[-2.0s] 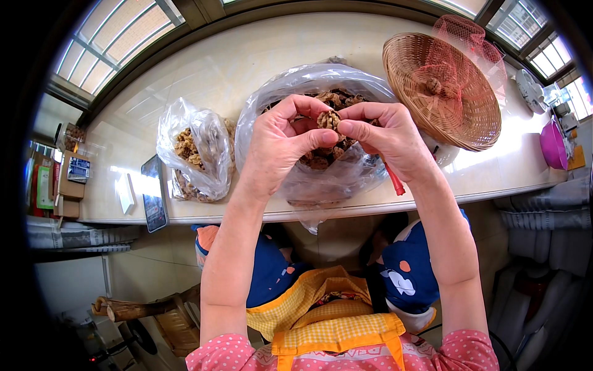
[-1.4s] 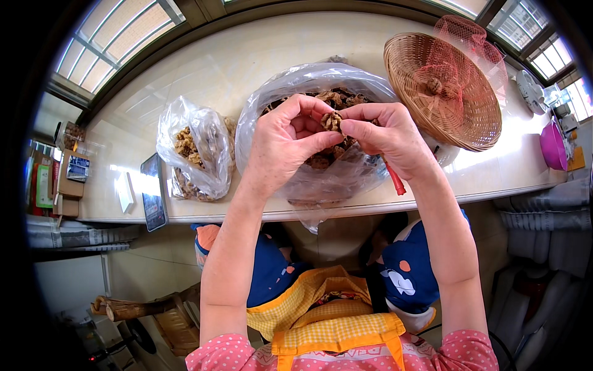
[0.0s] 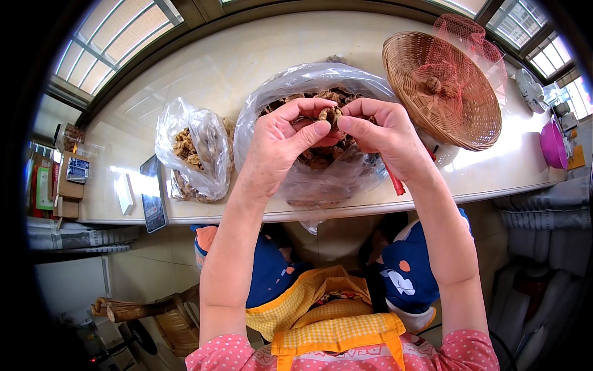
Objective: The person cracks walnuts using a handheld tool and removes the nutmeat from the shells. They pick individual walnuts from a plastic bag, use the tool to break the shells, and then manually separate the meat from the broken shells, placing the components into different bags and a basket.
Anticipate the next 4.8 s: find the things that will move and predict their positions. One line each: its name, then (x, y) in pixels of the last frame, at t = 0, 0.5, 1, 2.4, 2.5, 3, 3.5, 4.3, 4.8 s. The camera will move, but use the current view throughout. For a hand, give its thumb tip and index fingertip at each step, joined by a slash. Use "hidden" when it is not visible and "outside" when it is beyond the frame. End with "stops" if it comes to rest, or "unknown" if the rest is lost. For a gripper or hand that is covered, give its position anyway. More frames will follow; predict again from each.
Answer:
cracked walnut kernel: (330, 117) (327, 115) (330, 121) (313, 118) (316, 118) (329, 117) (334, 113) (326, 120) (335, 119)
left hand: (328, 124)/(332, 104) (319, 117)/(325, 103) (322, 118)/(324, 117) (320, 124)/(327, 104) (323, 127)/(326, 107) (322, 121)/(323, 109) (320, 119)/(319, 110) (314, 129)/(317, 120) (315, 126)/(315, 118)
right hand: (340, 120)/(336, 121) (341, 117)/(340, 119) (335, 134)/(337, 121) (353, 102)/(341, 109) (352, 101)/(341, 110) (334, 123)/(334, 115) (340, 124)/(343, 110) (345, 131)/(336, 115) (339, 127)/(332, 114)

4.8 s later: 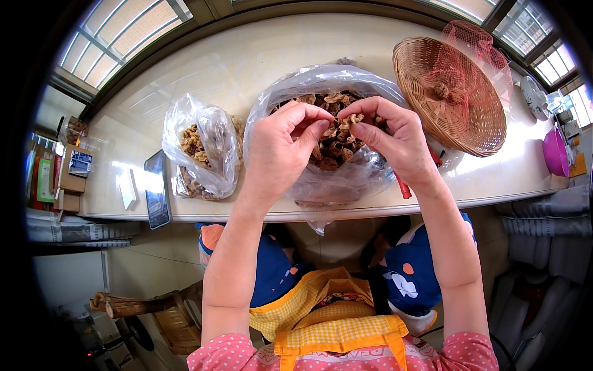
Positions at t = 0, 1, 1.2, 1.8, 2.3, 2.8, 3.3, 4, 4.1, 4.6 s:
cracked walnut kernel: (347, 121) (341, 117) (333, 118) (336, 115) (341, 119) (345, 119) (342, 113) (348, 118) (349, 117) (337, 113)
left hand: (326, 127)/(326, 119) (328, 123)/(338, 109) (333, 126)/(344, 104) (336, 130)/(336, 107) (343, 136)/(337, 115) (351, 132)/(343, 112) (337, 117)/(338, 107) (345, 119)/(348, 115) (343, 115)/(347, 112) (327, 108)/(332, 105)
right hand: (350, 129)/(343, 115) (354, 118)/(346, 105) (351, 124)/(347, 109) (358, 118)/(357, 108) (360, 119)/(360, 107) (355, 121)/(356, 116) (377, 113)/(361, 103) (359, 124)/(353, 107) (357, 122)/(351, 104) (365, 126)/(351, 98)

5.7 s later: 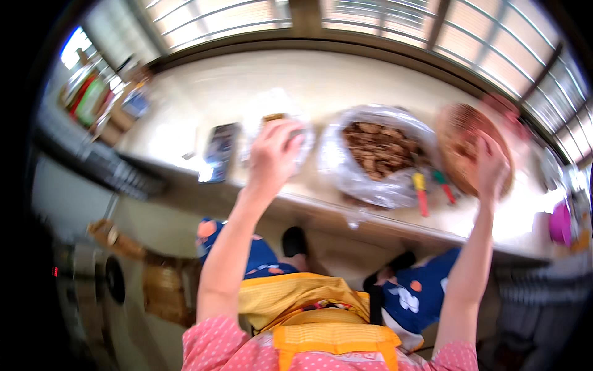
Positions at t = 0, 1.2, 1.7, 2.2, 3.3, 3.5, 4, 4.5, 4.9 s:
whole brown walnut: hidden hidden hidden hidden (405, 153) (373, 153) (371, 147) (367, 131) (373, 142)
nutcracker pliers with red, yellow and green handles: (428, 181) (428, 181) (428, 181) (428, 181) (428, 181) (428, 181) (428, 181) (416, 171) (382, 165)
left hand: (297, 139)/(298, 128) (371, 208)/(374, 190) (362, 216)/(378, 208) (361, 230)/(376, 213) (389, 168)/(391, 153) (379, 160)/(383, 147) (374, 155)/(374, 139) (369, 137)/(373, 123) (373, 149)/(372, 134)
right hand: (480, 140)/(482, 131) (458, 156)/(464, 144) (452, 160)/(461, 137) (449, 148)/(455, 132) (413, 164)/(414, 145) (381, 171)/(385, 147) (408, 194)/(437, 163) (426, 194)/(436, 162) (412, 192)/(403, 184)

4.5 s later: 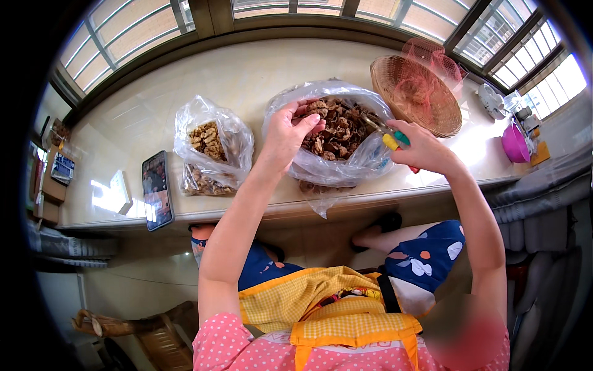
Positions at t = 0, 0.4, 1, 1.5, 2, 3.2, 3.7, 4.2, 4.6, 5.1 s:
whole brown walnut: (316, 109) (327, 120) (341, 119) (337, 120) (335, 120) (318, 127) stops
nutcracker pliers with red, yellow and green handles: (393, 138) (377, 149) (371, 148) (368, 148) (365, 147) (350, 142) stops
left hand: (319, 115)/(318, 100) (328, 128)/(321, 112) (344, 130)/(333, 116) (344, 127)/(332, 120) (340, 126)/(330, 121) (320, 141)/(329, 115) (320, 142)/(327, 117) (321, 142)/(325, 114) (326, 143)/(326, 112) (323, 143)/(323, 116)
right hand: (395, 157)/(392, 123) (388, 161)/(371, 155) (378, 172)/(361, 161) (375, 173)/(362, 164) (370, 169)/(362, 169) (359, 159)/(355, 146) (357, 159)/(359, 147) (357, 159)/(352, 144) (358, 155)/(364, 154) (356, 157)/(357, 147)

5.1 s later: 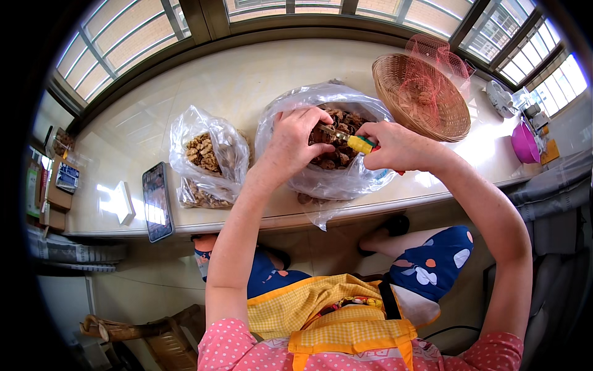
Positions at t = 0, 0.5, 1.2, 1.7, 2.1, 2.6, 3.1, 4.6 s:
whole brown walnut: (321, 131) (322, 125) (320, 115) (323, 116) (322, 117) (330, 123) (326, 126) (318, 129)
left hand: (331, 150)/(329, 121) (330, 142)/(329, 116) (321, 117)/(318, 108) (324, 121)/(317, 114) (322, 125)/(314, 115) (328, 136)/(334, 114) (330, 139)/(334, 117) (329, 140)/(327, 118)
right hand: (365, 165)/(367, 153) (367, 160)/(367, 159) (368, 146)/(367, 155) (362, 151)/(363, 159) (360, 155)/(361, 161) (364, 165)/(366, 164) (366, 163)/(369, 159) (359, 160)/(362, 155)

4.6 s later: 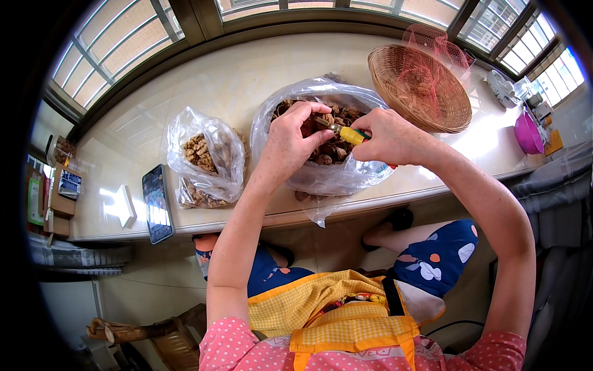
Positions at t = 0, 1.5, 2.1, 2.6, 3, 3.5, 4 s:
whole brown walnut: (318, 123) (325, 127) (322, 125) (325, 119) (334, 115) (336, 125) (340, 120)
nutcracker pliers with red, yellow and green handles: (352, 136) (432, 114) (433, 108) (439, 103) stops
large clear plastic bag of walnut shells: (324, 136) (324, 136) (324, 136) (343, 132) stops
right hand: (361, 154)/(365, 149) (428, 131)/(420, 110) (429, 116)/(433, 105) (360, 104)/(354, 93) (340, 130)/(343, 110) (347, 134)/(343, 116) (352, 128)/(350, 112)

